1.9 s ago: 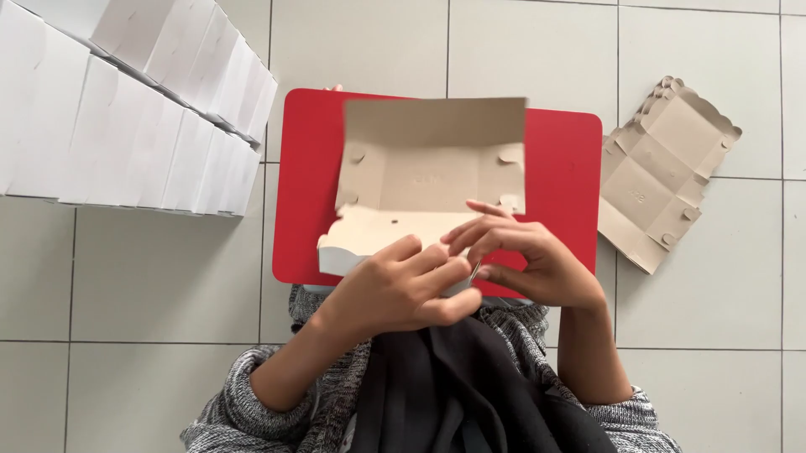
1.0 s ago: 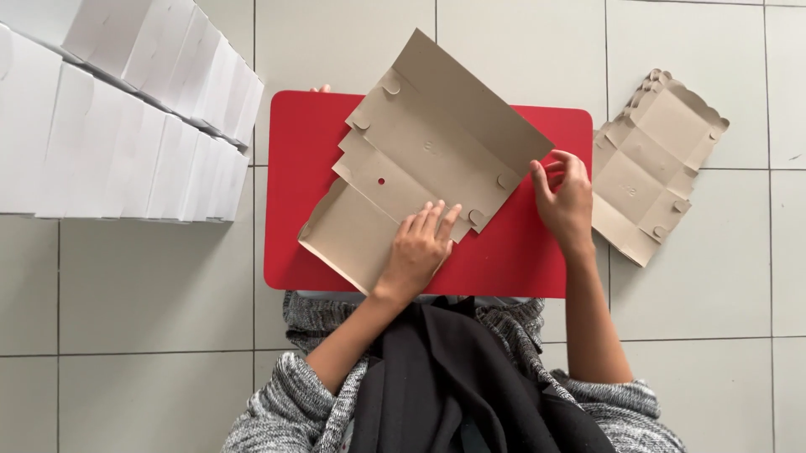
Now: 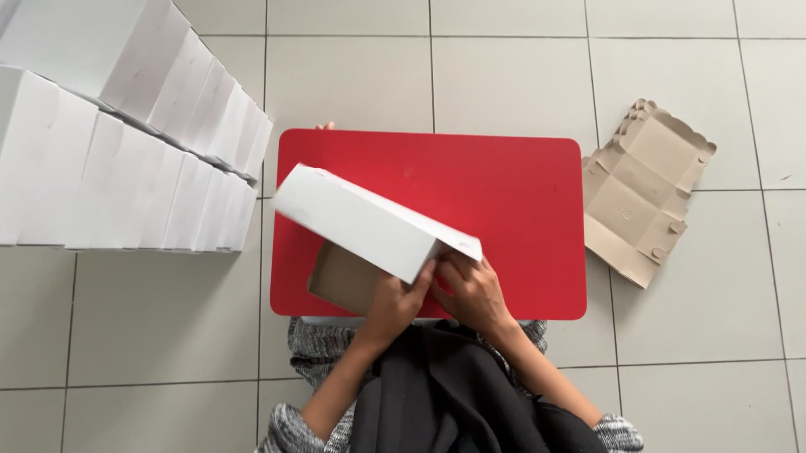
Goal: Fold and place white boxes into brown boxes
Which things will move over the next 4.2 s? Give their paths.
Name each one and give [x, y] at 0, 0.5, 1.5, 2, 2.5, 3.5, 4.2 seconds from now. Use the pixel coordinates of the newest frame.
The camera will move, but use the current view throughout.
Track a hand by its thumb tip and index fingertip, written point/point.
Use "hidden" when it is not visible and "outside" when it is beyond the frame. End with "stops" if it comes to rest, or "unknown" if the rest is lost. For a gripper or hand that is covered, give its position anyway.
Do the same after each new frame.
white folding cardboard box with brown inside: [375, 239] [372, 220] [403, 213] [401, 214] [398, 214] [402, 209] [408, 212]
left hand: [438, 270]/[426, 249] [421, 258]/[421, 249] [440, 267]/[449, 261] [437, 269]/[447, 261] [437, 271]/[443, 260] [431, 259]/[434, 244] [443, 264]/[446, 254]
right hand: [432, 271]/[440, 270] [460, 267]/[466, 273] [464, 267]/[469, 282] [455, 272]/[461, 275] [459, 268]/[462, 277] [467, 270]/[475, 283] [463, 268]/[473, 283]

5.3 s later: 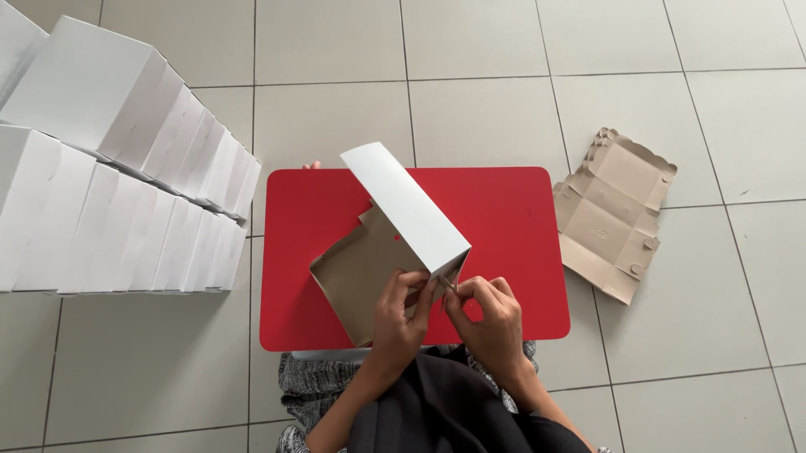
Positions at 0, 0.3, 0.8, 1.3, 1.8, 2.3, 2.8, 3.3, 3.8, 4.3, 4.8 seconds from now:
white folding cardboard box with brown inside: [393, 239] [393, 237] [394, 234] [397, 231] [385, 248] [383, 250] [384, 248] [357, 257] [362, 254] stops
left hand: [433, 286]/[432, 282] [429, 285]/[431, 277] [435, 276]/[428, 272] [438, 268]/[432, 266] [444, 278]/[446, 267] [463, 295]/[448, 255] [427, 291]/[430, 279] [418, 289]/[418, 285] [417, 292]/[422, 290] [415, 291]/[423, 280] [420, 296]/[427, 287]
right hand: [451, 289]/[458, 302] [447, 290]/[456, 303] [452, 286]/[455, 299] [458, 280]/[463, 293] [451, 275]/[455, 284] [451, 284]/[458, 281] [443, 278]/[448, 284] [432, 287]/[436, 292] [432, 289]/[437, 298] [425, 300]/[427, 298] [416, 306]/[427, 303]

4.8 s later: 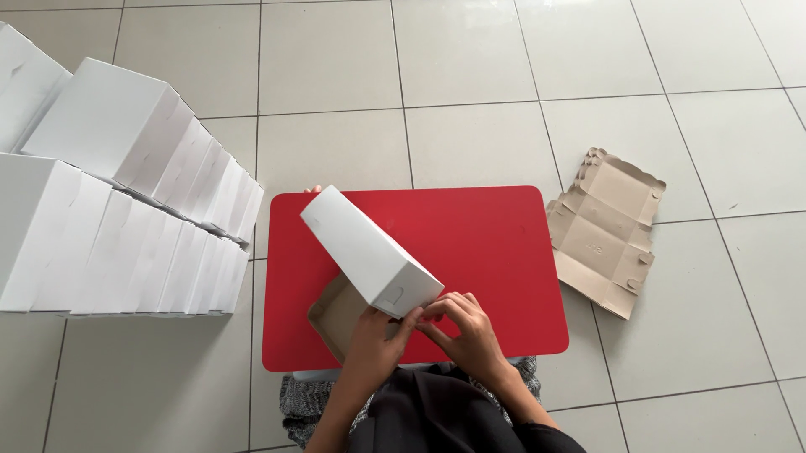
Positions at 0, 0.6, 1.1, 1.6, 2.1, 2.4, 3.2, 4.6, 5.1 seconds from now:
white folding cardboard box with brown inside: [365, 268] [357, 266] [352, 268] [401, 268] [423, 268] [428, 268] [432, 268] [413, 278] [413, 273]
left hand: [420, 311]/[426, 303] [403, 315]/[399, 318] [406, 316]/[408, 306] [403, 295]/[435, 279] [471, 339]/[467, 326] [452, 319]/[440, 326] [418, 250]/[427, 256] [433, 268]/[434, 257] [442, 287]/[437, 269]
right hand: [416, 322]/[427, 319] [430, 308]/[434, 311] [433, 304]/[433, 301] [500, 323]/[457, 264] [489, 298]/[486, 251] [509, 273]/[498, 249] [495, 262]/[490, 237] [437, 267]/[436, 263] [430, 276]/[421, 263]

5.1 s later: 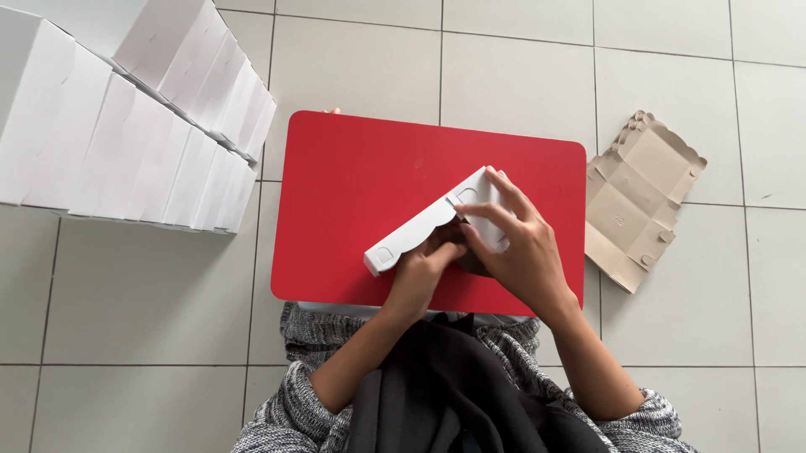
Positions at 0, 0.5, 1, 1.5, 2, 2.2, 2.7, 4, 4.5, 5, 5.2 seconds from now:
white folding cardboard box with brown inside: [447, 220] [456, 222] [455, 218] [456, 211] [451, 202] [450, 203] [464, 237] [447, 224] [419, 205] [368, 169] [326, 48]
left hand: [475, 239]/[471, 219] [478, 240]/[479, 226] [481, 218]/[483, 224] [480, 218]/[476, 212] [474, 219]/[472, 206] [462, 216]/[461, 201] [337, 206]/[335, 165] [459, 255]/[419, 172] [429, 255]/[388, 193] [385, 218]/[316, 165] [323, 123]/[196, 37]
right hand: [467, 226]/[460, 211] [466, 227]/[469, 196] [502, 239]/[509, 237] [499, 229]/[506, 234] [489, 241]/[487, 230] [480, 245]/[480, 231] [556, 189]/[546, 203] [474, 300]/[496, 208] [463, 200]/[466, 201] [432, 152]/[426, 150] [388, 21]/[381, 12]

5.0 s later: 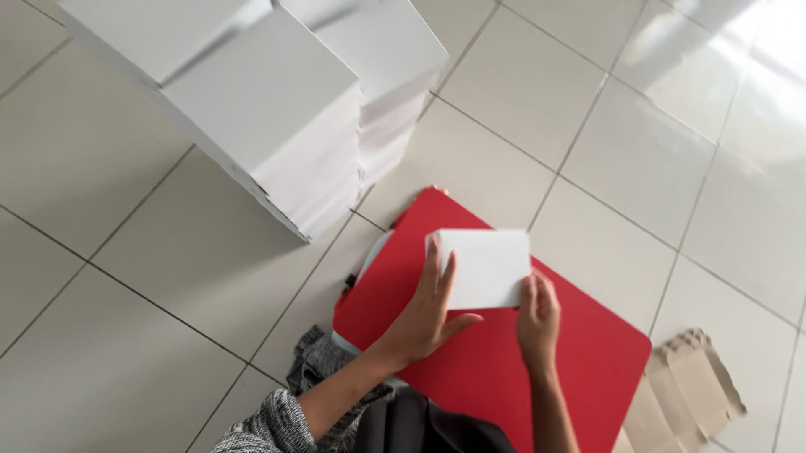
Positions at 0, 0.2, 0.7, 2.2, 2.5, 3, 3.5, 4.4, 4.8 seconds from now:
white folding cardboard box with brown inside: [481, 268] [503, 168] [502, 216] [722, 409] [753, 424] [742, 407] [652, 245] hidden hidden
white folding cardboard box with brown inside: [680, 403] [680, 403] [680, 403] [680, 403] [680, 403] [680, 403] [680, 403] [645, 383] [640, 381]
left hand: [482, 319]/[452, 249] [512, 245]/[469, 151] [529, 291]/[531, 238] [633, 410]/[641, 317] [676, 281]/[671, 240] [647, 263]/[646, 237] [593, 433]/[621, 435] [541, 376]/[551, 374] [546, 367]/[552, 371]
right hand: [533, 278]/[525, 273] [570, 180]/[564, 168] [555, 219]/[537, 216] [733, 447]/[700, 432] outside/[717, 452] outside/[708, 445] [614, 432]/[615, 438] [564, 412]/[585, 390] [575, 414]/[592, 395]

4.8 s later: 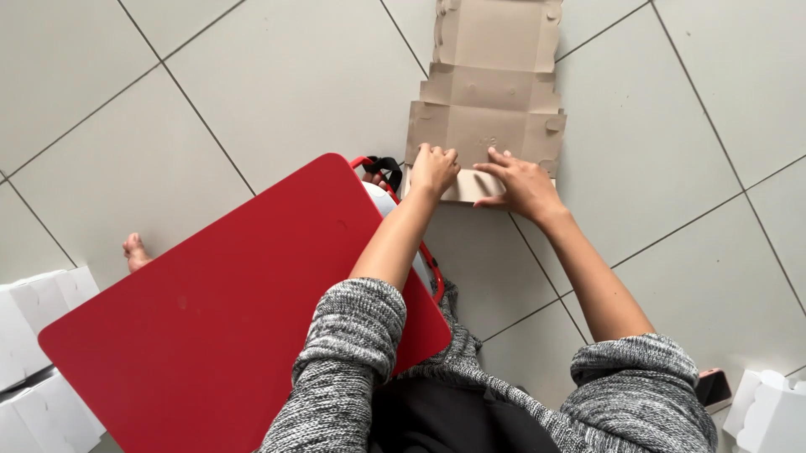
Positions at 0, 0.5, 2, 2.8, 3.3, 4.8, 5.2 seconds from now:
white folding cardboard box with brown inside: [489, 101] [492, 101] [118, 428] [187, 378] [183, 415] [189, 422] [190, 422]
left hand: [440, 174]/[450, 167] [441, 151]/[444, 154] [79, 333]/[175, 269] [290, 426]/[247, 385] outside/[217, 451] [216, 352]/[175, 327] [207, 348]/[174, 326]
right hand: [476, 205]/[473, 168] [490, 188]/[481, 171] [302, 389]/[297, 390] [319, 359]/[303, 339] [359, 375]/[349, 375] [265, 316]/[256, 279] [272, 312]/[258, 280]

